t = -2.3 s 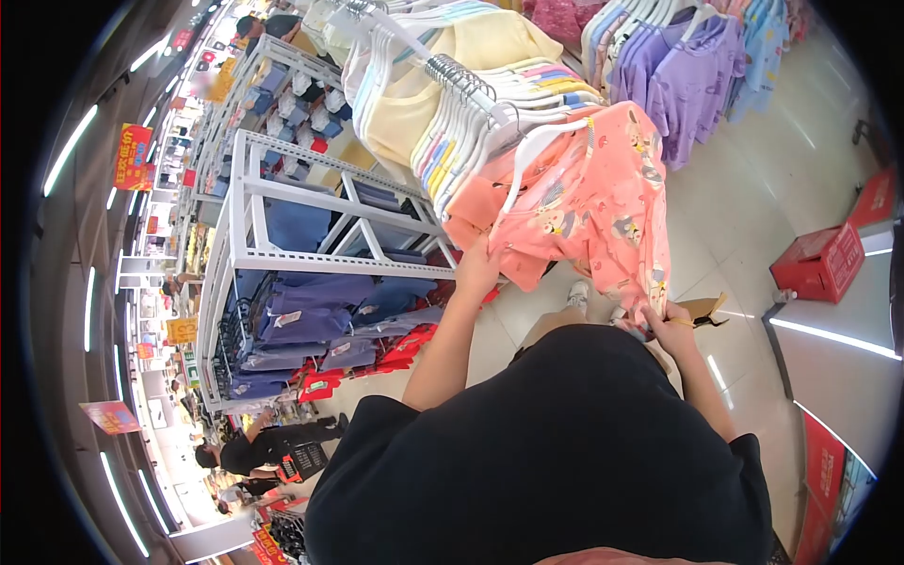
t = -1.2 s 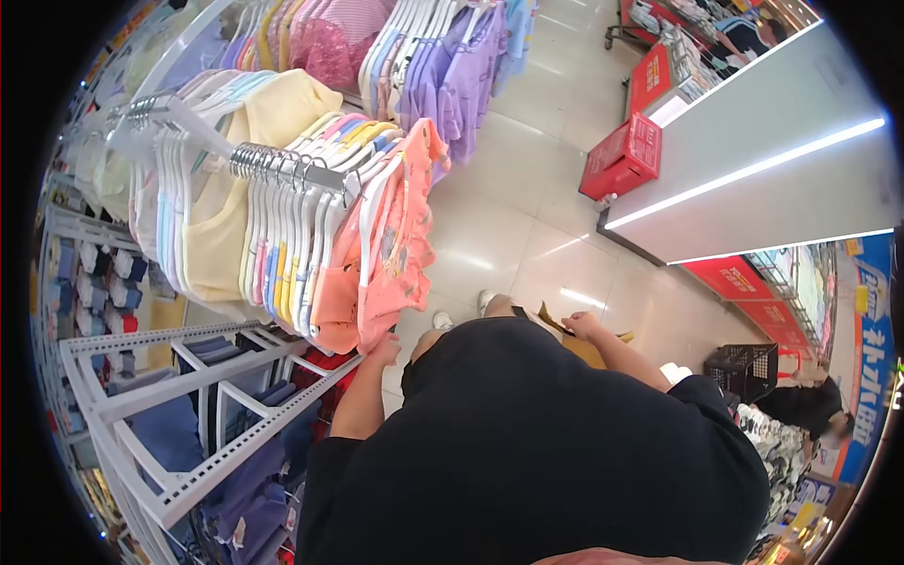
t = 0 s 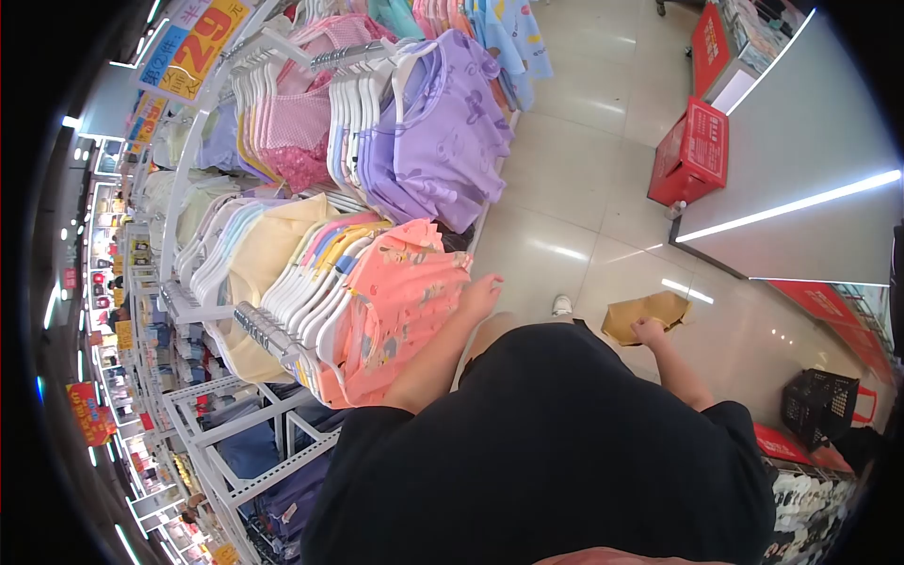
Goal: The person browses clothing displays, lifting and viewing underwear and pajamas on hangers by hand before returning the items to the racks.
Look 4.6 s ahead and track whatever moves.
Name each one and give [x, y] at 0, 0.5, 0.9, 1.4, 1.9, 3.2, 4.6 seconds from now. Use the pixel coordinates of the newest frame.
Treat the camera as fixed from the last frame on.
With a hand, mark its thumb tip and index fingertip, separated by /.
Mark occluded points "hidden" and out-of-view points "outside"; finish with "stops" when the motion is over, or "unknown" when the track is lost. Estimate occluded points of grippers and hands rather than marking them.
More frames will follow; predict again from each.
purple printed pajamas on white hanger: [452, 134] [452, 134] [456, 116] [452, 115] [478, 98] outside [496, 111]
brown paper bag: [640, 316] [642, 294] [663, 252] [616, 154] [600, 22] [669, 20] [564, 61]
left hand: [499, 291]/[499, 283] [439, 184]/[430, 175] [415, 117]/[401, 118] [401, 107]/[396, 109] [382, 64]/[375, 54] [483, 96]/[501, 95] [421, 145]/[408, 141]
right hand: [631, 325]/[635, 327] [631, 306]/[636, 310] [634, 243]/[643, 250] [624, 139]/[622, 143] [585, 33]/outside unknown

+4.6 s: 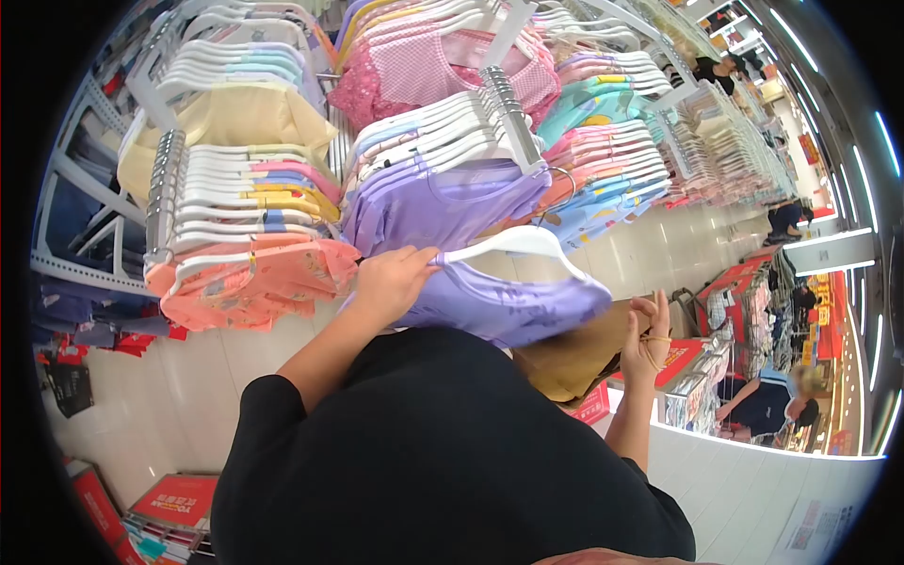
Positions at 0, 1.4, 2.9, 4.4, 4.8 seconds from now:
coral rabbit-print pajamas on white hanger: [257, 287] [257, 287] [257, 287] [211, 352] [154, 303]
purple printed pajamas on white hanger: [501, 297] [437, 244] stops
brown paper bag: [579, 356] [507, 311] [325, 376] [250, 467] [281, 457]
left hand: [435, 269]/[434, 254] [373, 287]/[367, 281] [349, 369]/[357, 351] [266, 458]/[240, 456] [243, 464]/[236, 477]
right hand: [631, 315]/[659, 289] [522, 313]/[531, 324] [372, 385]/[369, 381] [181, 339]/[187, 333] [57, 353]/[67, 323]

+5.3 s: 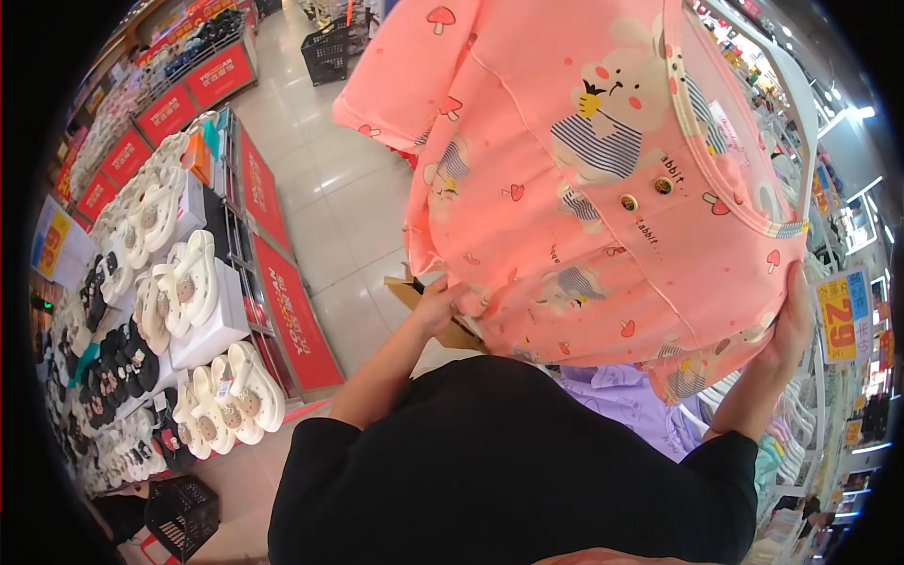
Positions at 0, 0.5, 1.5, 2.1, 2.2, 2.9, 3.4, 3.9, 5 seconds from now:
coral rabbit-print pajamas on white hanger: [579, 205] [606, 222] [579, 306] [556, 255] [551, 243] [518, 87] stops
brown paper bag: [441, 318] [417, 337] [438, 323] [449, 308] [446, 299] [420, 177] [342, 156] [312, 117] [355, 33]
navy boxer briefs on black hanger: [477, 62] [477, 62] [477, 62] [477, 62] [477, 62] [477, 62] [477, 62] [471, 57] [377, 60]
left hand: [459, 281]/[465, 271] [443, 315]/[446, 308] [430, 307]/[429, 287] [419, 282]/[422, 271] [423, 268]/[425, 260] [420, 184]/[424, 180] [352, 139]/[364, 141] [341, 113]/[348, 109] [396, 32]/[401, 29]
right hand: [799, 265]/[775, 237] [773, 268]/[755, 255] [647, 332]/[644, 343] [628, 324]/[629, 328] [631, 316]/[632, 320] [493, 272]/[495, 277] [482, 48]/[500, 34] [475, 19]/[487, 14] [394, 30]/[393, 24]

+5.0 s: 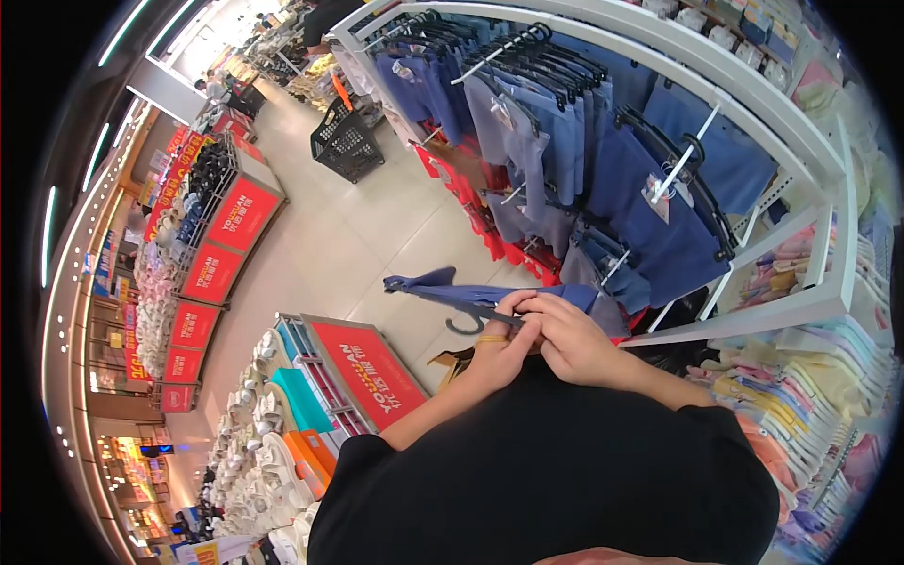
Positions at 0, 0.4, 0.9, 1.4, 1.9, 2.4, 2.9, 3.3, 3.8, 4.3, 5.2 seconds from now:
brown paper bag: [455, 363] [533, 348] [489, 365] [504, 368] [569, 340] [526, 345] [588, 346] [589, 345] [572, 346] [523, 350] [452, 340]
navy boxer briefs on black hanger: [487, 297] [460, 296] [417, 298] [446, 310] [481, 267] [502, 296] [634, 254] [651, 225] [640, 229] stops
light blue boxer briefs on black hanger: [590, 290] [590, 290] [590, 290] [590, 290] [590, 290] [590, 290] [590, 290] [590, 290] [589, 297] [583, 299] [488, 299]
left hand: [535, 323]/[533, 291] [461, 347]/[462, 342] [347, 350]/[359, 352] [336, 360]/[349, 364] [487, 331]/[482, 320] [576, 360]/[584, 320] [583, 375]/[597, 335] [580, 368]/[590, 328] [552, 360]/[557, 327] [509, 350]/[505, 327] [502, 337]/[492, 323]
right hand: [538, 340]/[526, 321] [525, 365]/[520, 307] [520, 352]/[527, 296] [519, 356]/[511, 312] [574, 288]/[592, 251] [605, 329]/[598, 313] [694, 258]/[683, 252] [701, 237]/[698, 235] [613, 319]/[636, 303] [600, 320]/[599, 314] [539, 372]/[514, 328]

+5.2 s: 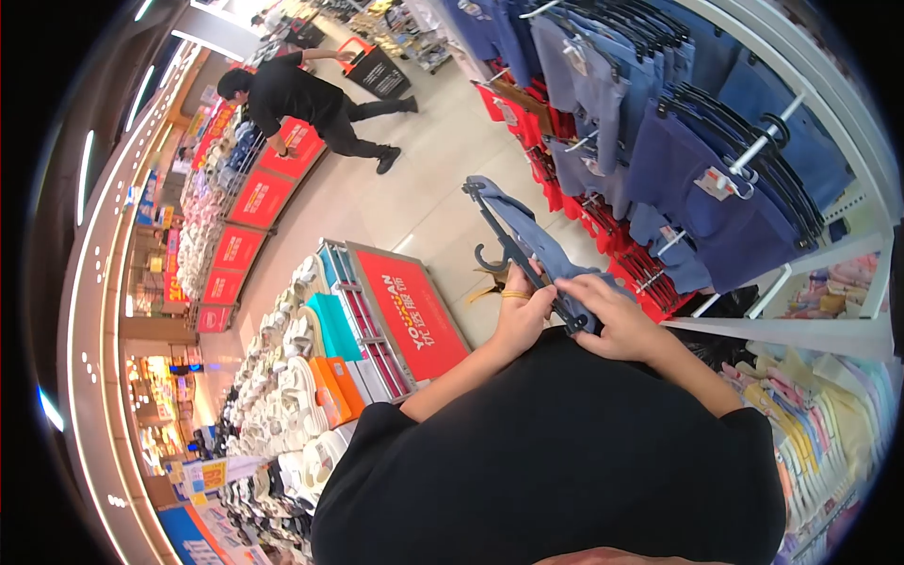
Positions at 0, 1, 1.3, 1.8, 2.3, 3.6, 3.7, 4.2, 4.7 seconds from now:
brown paper bag: [494, 282] [492, 276] [492, 274] [605, 306] [592, 307] [510, 221] [512, 222] [507, 223] [419, 196]
light blue boxer briefs on black hanger: [540, 247] [542, 257] [557, 255] [616, 265] [665, 290] [636, 278] [637, 276] [639, 243] [639, 243]
light blue boxer briefs on black hanger: [586, 172] [586, 172] [586, 172] [586, 172] [586, 172] [586, 172] [586, 172] [586, 172] [569, 163]
left hand: [548, 288]/[540, 271] [500, 291]/[491, 270] [559, 292]/[545, 273] [578, 308]/[584, 276] [575, 306]/[577, 278] [514, 230]/[520, 210] [515, 231]/[522, 210] [500, 227]/[504, 210] [422, 199]/[425, 184]
right hand: [580, 333]/[563, 281] [631, 292]/[627, 285] [631, 291]/[638, 258] [669, 282]/[663, 273] [688, 283]/[686, 283] [674, 276]/[681, 295] [674, 276]/[681, 293] [617, 293]/[635, 290] [604, 172]/[613, 159]

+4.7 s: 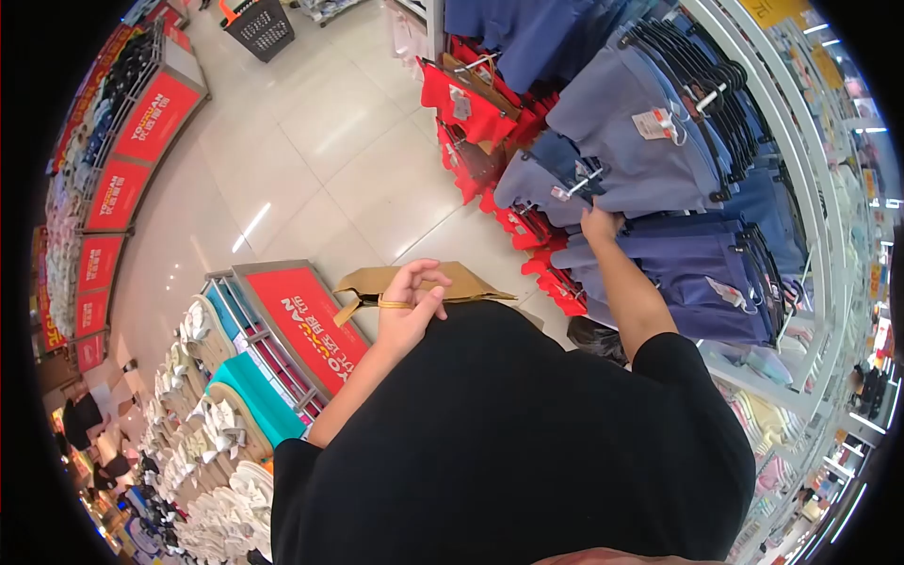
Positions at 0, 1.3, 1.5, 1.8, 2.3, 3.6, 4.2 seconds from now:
brown paper bag: [431, 284] [385, 215] [381, 208] [406, 239] [400, 244] [363, 210] [346, 137]
light blue boxer briefs on black hanger: [544, 191] [400, 253] [442, 253] [516, 231] [554, 226] [553, 188] [553, 188]
left hand: [438, 291]/[435, 263] [432, 229]/[417, 202] [439, 235]/[430, 216] [433, 234]/[430, 218] [419, 239]/[416, 222] [384, 207]/[383, 190] [367, 143]/[361, 129]
right hand: [586, 210]/[596, 197] [509, 314]/[522, 303] [541, 272]/[558, 278] [585, 231]/[590, 256] [589, 212]/[594, 235] [503, 194]/[528, 171] [480, 114]/[483, 108]

